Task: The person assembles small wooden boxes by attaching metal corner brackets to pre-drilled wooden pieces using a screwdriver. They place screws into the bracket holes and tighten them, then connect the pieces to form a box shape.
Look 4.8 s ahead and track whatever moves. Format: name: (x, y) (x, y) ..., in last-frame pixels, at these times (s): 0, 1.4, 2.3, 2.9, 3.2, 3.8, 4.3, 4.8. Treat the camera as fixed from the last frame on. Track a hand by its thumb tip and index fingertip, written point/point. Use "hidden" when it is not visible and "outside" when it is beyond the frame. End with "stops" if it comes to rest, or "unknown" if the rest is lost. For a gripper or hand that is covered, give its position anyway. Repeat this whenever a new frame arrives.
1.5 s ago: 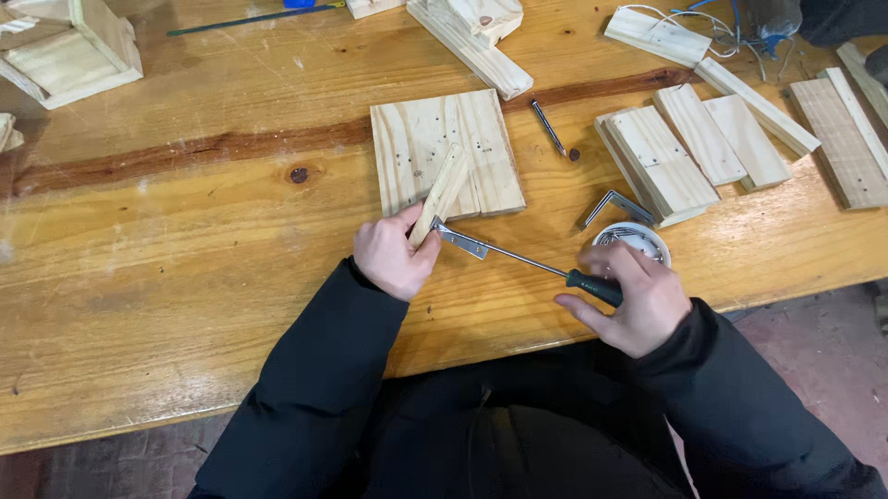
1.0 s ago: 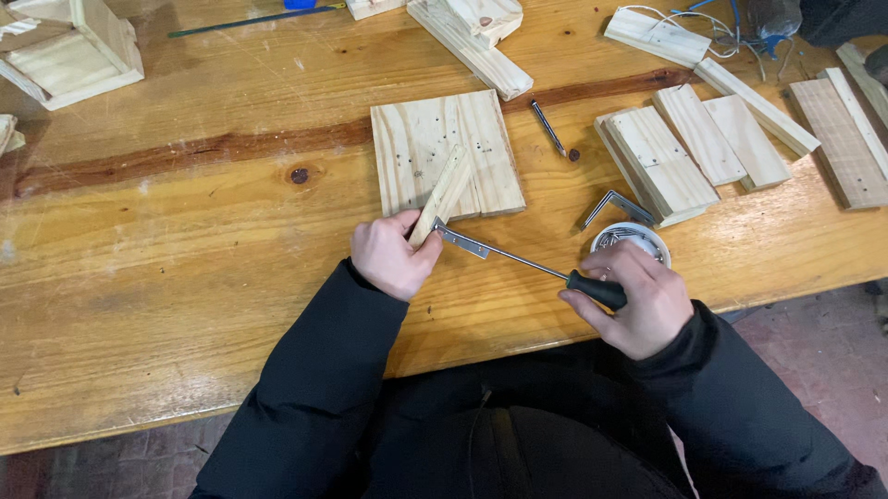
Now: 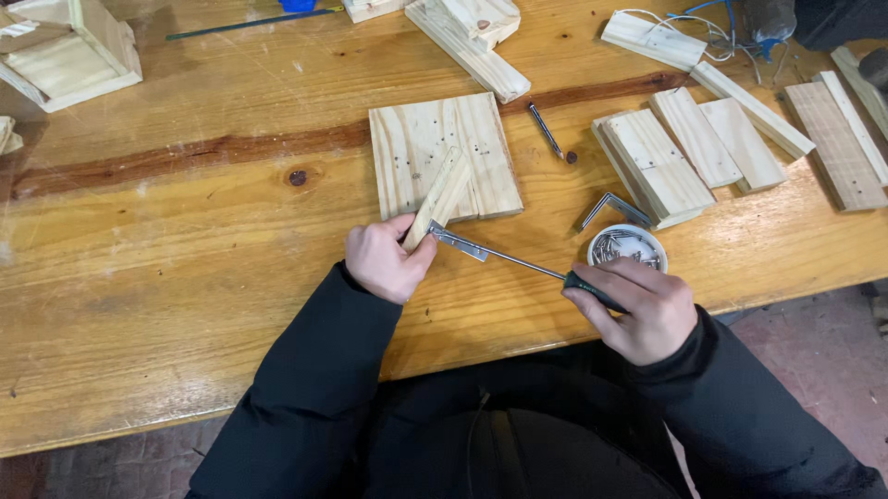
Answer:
green and black screwdriver: (552, 274) (542, 225) stops
narrow wooden plank with metal bracket: (437, 201) (436, 208) (458, 269) (428, 200) (432, 159) (459, 167) (448, 168) (441, 175)
square pre-drilled wooden board: (444, 158) (444, 158) (444, 158) (444, 158) (442, 171) (440, 204) (459, 248) (457, 253)
left hand: (429, 239)/(422, 229) (432, 219)/(430, 203) (470, 284)/(465, 264) (439, 184)/(440, 171) (415, 118)/(420, 116) (450, 223)/(434, 175) (467, 279)/(443, 223) (466, 280)/(447, 227)
right hand: (568, 286)/(568, 273) (542, 261)/(549, 232) (461, 285)/(463, 234) (441, 191)/(459, 161) (444, 156)/(464, 120) (469, 171)/(493, 141) (457, 179)/(469, 155) (446, 185)/(462, 161)

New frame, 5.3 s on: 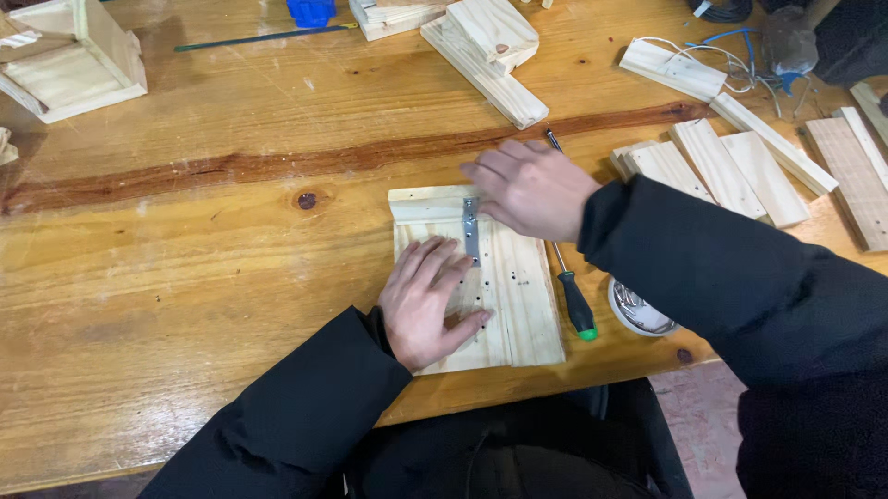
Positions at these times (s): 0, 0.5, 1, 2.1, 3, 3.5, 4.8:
small metal screw: hidden hidden hidden (520, 312) (475, 263) stops
left hand: (488, 314)/(469, 262) (498, 308)/(476, 257) (532, 326)/(527, 288) (513, 310)/(523, 306) (467, 281)/(462, 267) (470, 283)/(459, 276) (476, 282)/(469, 269)
right hand: (480, 209)/(475, 177) (692, 333)/(695, 293) (646, 309)/(643, 296) (525, 319)/(530, 315) (488, 256)/(475, 256) (490, 255)/(476, 256) (490, 254)/(480, 250)

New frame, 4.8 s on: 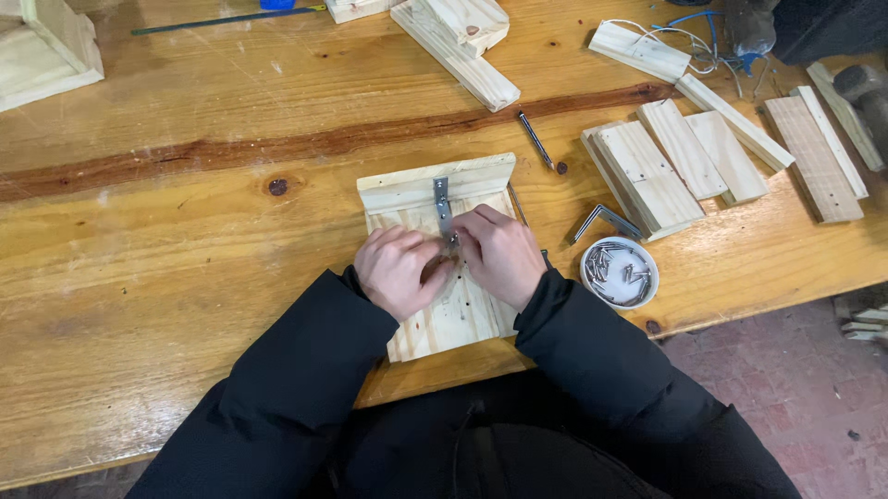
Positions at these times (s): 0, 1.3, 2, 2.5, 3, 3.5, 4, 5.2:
green and black screwdriver: (542, 254) (537, 248) (533, 155) (484, 161) (479, 161) (477, 152) (473, 163) (456, 169)
left hand: (451, 263)/(444, 250) (448, 261)/(442, 244) (454, 264)/(447, 248) (454, 267)/(447, 244) (454, 265)/(448, 245) (454, 264)/(447, 244) (455, 267)/(447, 245) (435, 272)/(424, 248)
right hand: (463, 234)/(454, 231) (545, 293)/(559, 270) (586, 103)/(621, 63) (512, 121)/(535, 75) (472, 120)/(516, 64) (470, 119)/(509, 49) (466, 136)/(491, 75) (473, 145)/(466, 79)

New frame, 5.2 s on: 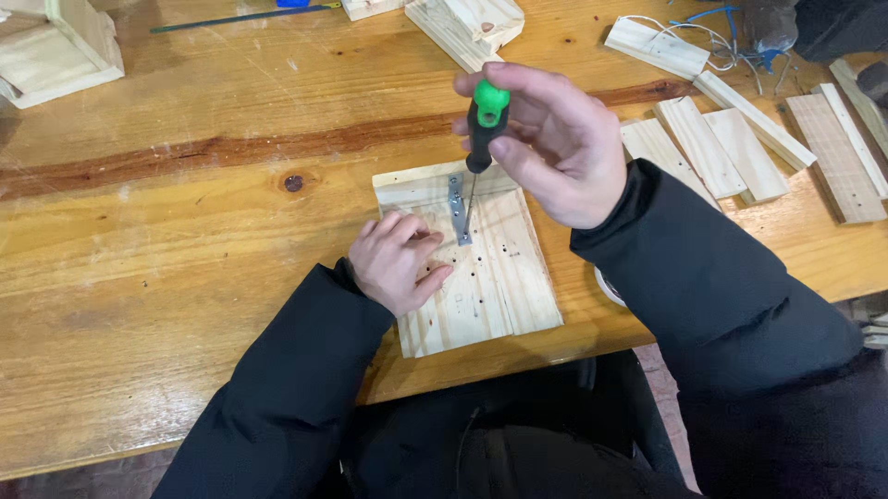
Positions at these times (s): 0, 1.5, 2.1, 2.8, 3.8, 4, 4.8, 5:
right hand: (495, 142)/(490, 75) (483, 155)/(517, 95) (510, 152)/(525, 86) (486, 159)/(527, 101) (471, 160)/(502, 98) (496, 159)/(506, 100) (482, 159)/(506, 101) (488, 164)/(503, 107)

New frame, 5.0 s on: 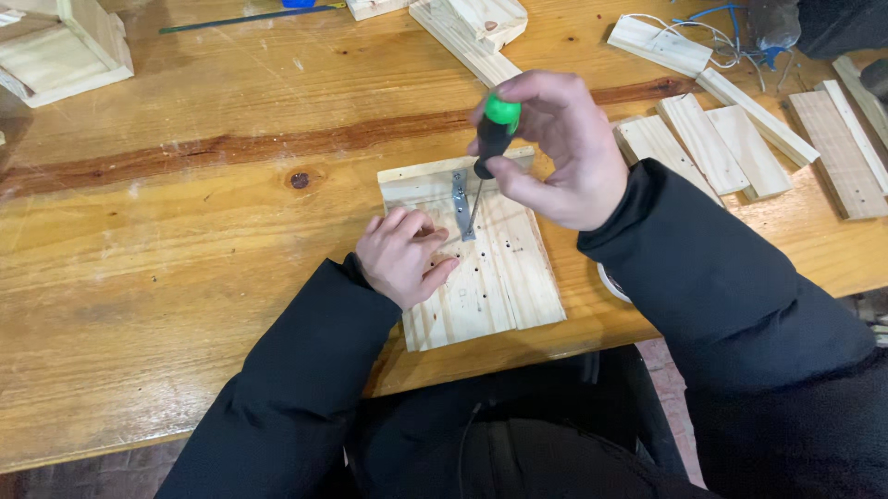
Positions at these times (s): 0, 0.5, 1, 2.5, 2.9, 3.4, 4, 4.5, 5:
green and black screwdriver: (484, 172) (485, 172) (485, 179) (575, 238) (599, 186) (526, 179) (511, 176) (501, 169) (496, 163)
left hand: (456, 260)/(441, 241) (456, 262)/(441, 243) (457, 261)/(441, 245) (470, 328)/(450, 234) (471, 307)/(448, 230) (471, 306)/(449, 232) (471, 306)/(452, 235) (471, 306)/(452, 235) (473, 313)/(455, 243)
right hand: (492, 160)/(506, 102) (478, 155)/(512, 99) (483, 163)/(509, 115) (584, 272)/(592, 265) (624, 181)/(698, 136) (548, 159)/(572, 98) (533, 162)/(535, 105) (503, 139)/(513, 82) (512, 125)/(510, 67)

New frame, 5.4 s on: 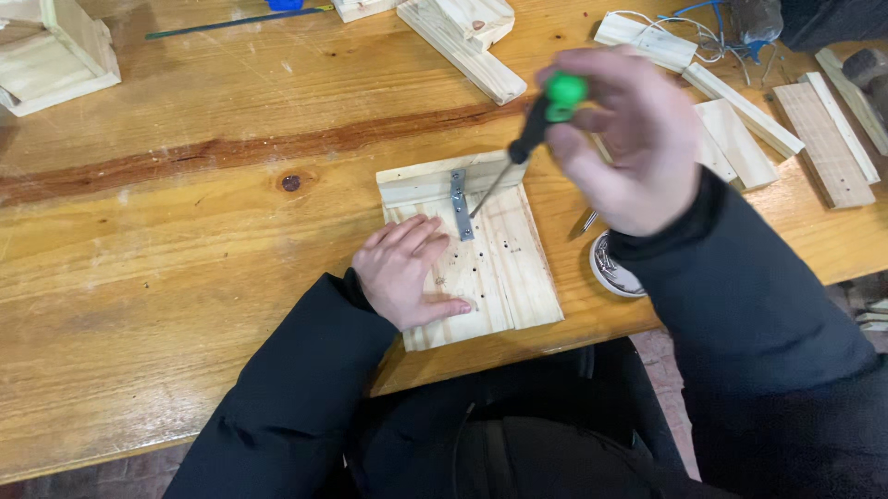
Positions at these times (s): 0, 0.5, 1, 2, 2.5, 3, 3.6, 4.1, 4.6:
green and black screwdriver: (516, 155) (588, 215) (565, 243) (565, 243) (565, 243) (565, 243) (565, 243) (565, 243) (557, 234)
small metal screw: hidden hidden hidden hidden (481, 205) (458, 215) stops
left hand: (471, 311)/(446, 242) (474, 309)/(454, 238) (466, 281)/(454, 249) (469, 280)/(459, 253) (480, 296)/(464, 238) (480, 304)/(462, 235) (479, 303)/(459, 234) (476, 293)/(456, 233) (479, 272)/(457, 219)
right hand: (558, 123)/(562, 67) (602, 257)/(623, 248) (569, 297)/(587, 291) (621, 241)/(623, 237) (481, 200)/(481, 200) (460, 208)/(454, 207) (455, 208)/(462, 205) (575, 255)/(550, 259) (579, 289)/(565, 280)

